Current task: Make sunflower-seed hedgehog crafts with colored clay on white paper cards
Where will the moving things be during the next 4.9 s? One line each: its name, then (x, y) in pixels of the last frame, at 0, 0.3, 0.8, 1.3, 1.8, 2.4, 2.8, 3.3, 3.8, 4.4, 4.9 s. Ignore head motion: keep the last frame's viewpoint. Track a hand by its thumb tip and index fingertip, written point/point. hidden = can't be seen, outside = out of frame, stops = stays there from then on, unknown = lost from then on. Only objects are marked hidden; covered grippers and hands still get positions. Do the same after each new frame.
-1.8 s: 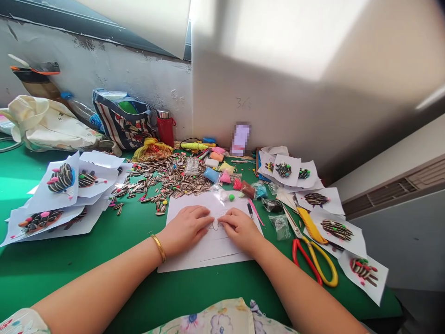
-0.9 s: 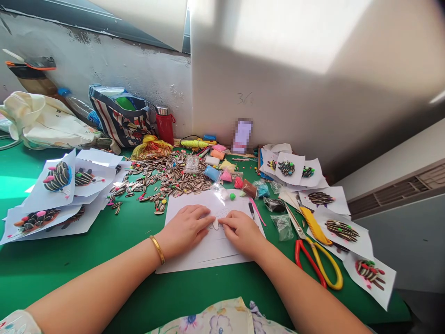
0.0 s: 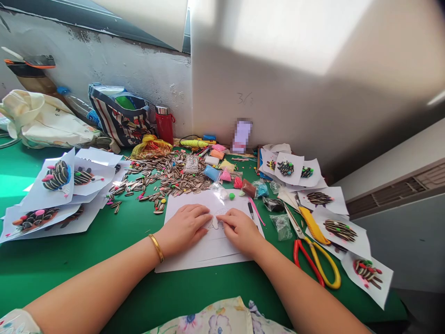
left hand: (208, 228)/(215, 219) (207, 229)/(215, 219) (208, 231)/(217, 219) (207, 233)/(216, 221) (206, 236)/(215, 223) (207, 237)/(216, 218) (209, 239)/(216, 219) (211, 240)/(219, 222) (212, 241)/(218, 227) (209, 238)/(216, 222) (208, 240)/(215, 222)
right hand: (226, 223)/(215, 217) (225, 225)/(214, 219) (226, 224)/(213, 219) (227, 226)/(215, 222) (226, 229)/(215, 226) (227, 228)/(216, 224) (226, 227)/(214, 221) (228, 226)/(215, 221) (228, 225)/(216, 221) (227, 231)/(215, 226) (226, 234)/(213, 226)

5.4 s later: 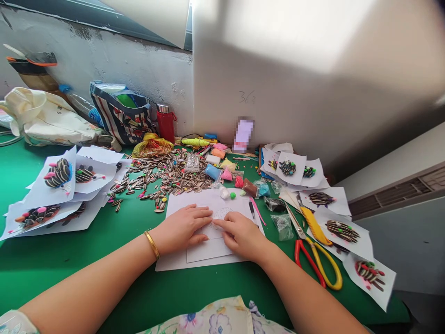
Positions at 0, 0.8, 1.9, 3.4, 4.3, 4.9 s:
right hand: (225, 233)/(212, 224) (226, 227)/(215, 221) (228, 229)/(215, 223) (225, 232)/(216, 233) (227, 229)/(216, 229) (227, 227)/(218, 230)

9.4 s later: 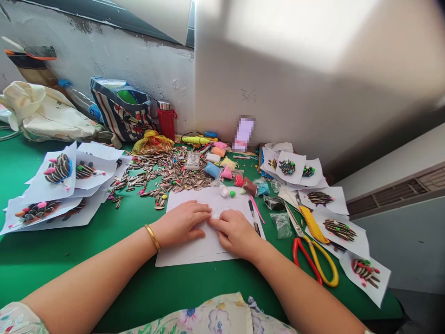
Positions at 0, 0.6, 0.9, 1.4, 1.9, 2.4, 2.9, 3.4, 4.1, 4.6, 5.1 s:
left hand: (204, 234)/(213, 220) (204, 234)/(213, 219) (204, 235)/(213, 219) (204, 235)/(213, 219) (204, 235)/(213, 220) (203, 236)/(212, 227) (203, 235)/(212, 227) (202, 234)/(211, 226) (204, 231)/(210, 228) (202, 231)/(211, 227) (203, 234)/(214, 223)
right hand: (220, 232)/(209, 224) (220, 231)/(210, 224) (221, 231)/(210, 224) (219, 232)/(209, 226) (220, 230)/(209, 225) (220, 229)/(211, 228) (218, 231)/(208, 230) (218, 231)/(207, 229) (223, 228)/(210, 224) (222, 228)/(211, 223) (225, 223)/(214, 219)

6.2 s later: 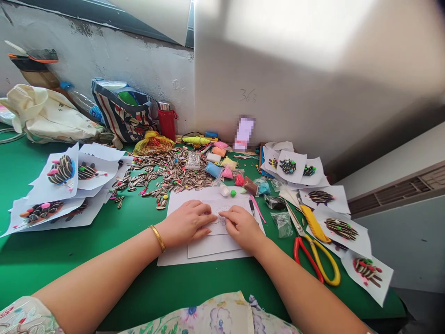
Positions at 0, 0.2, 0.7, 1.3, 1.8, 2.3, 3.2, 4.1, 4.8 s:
right hand: (228, 219)/(217, 214) (227, 218)/(217, 213) (224, 221)/(214, 215) (225, 221)/(215, 216) (225, 225)/(214, 218) (224, 229)/(212, 225) (226, 225)/(215, 224) (225, 224)/(213, 218) (225, 229)/(213, 225)

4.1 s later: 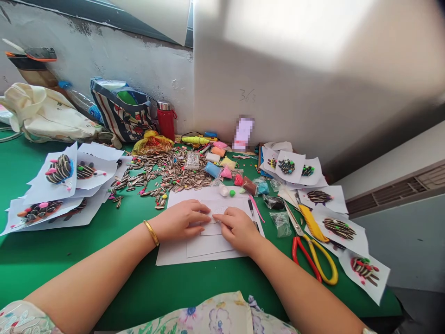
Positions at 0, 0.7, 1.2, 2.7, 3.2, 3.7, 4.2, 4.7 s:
left hand: (203, 229)/(213, 223) (203, 230)/(213, 221) (203, 230)/(213, 220) (209, 235)/(215, 221) (211, 235)/(217, 218) (208, 236)/(215, 223) stops
right hand: (223, 224)/(212, 218) (223, 228)/(211, 225) (220, 230)/(209, 225) (223, 226)/(215, 229) (224, 225)/(217, 228) (225, 223)/(217, 225) (226, 221)/(216, 217) (225, 225)/(215, 219)

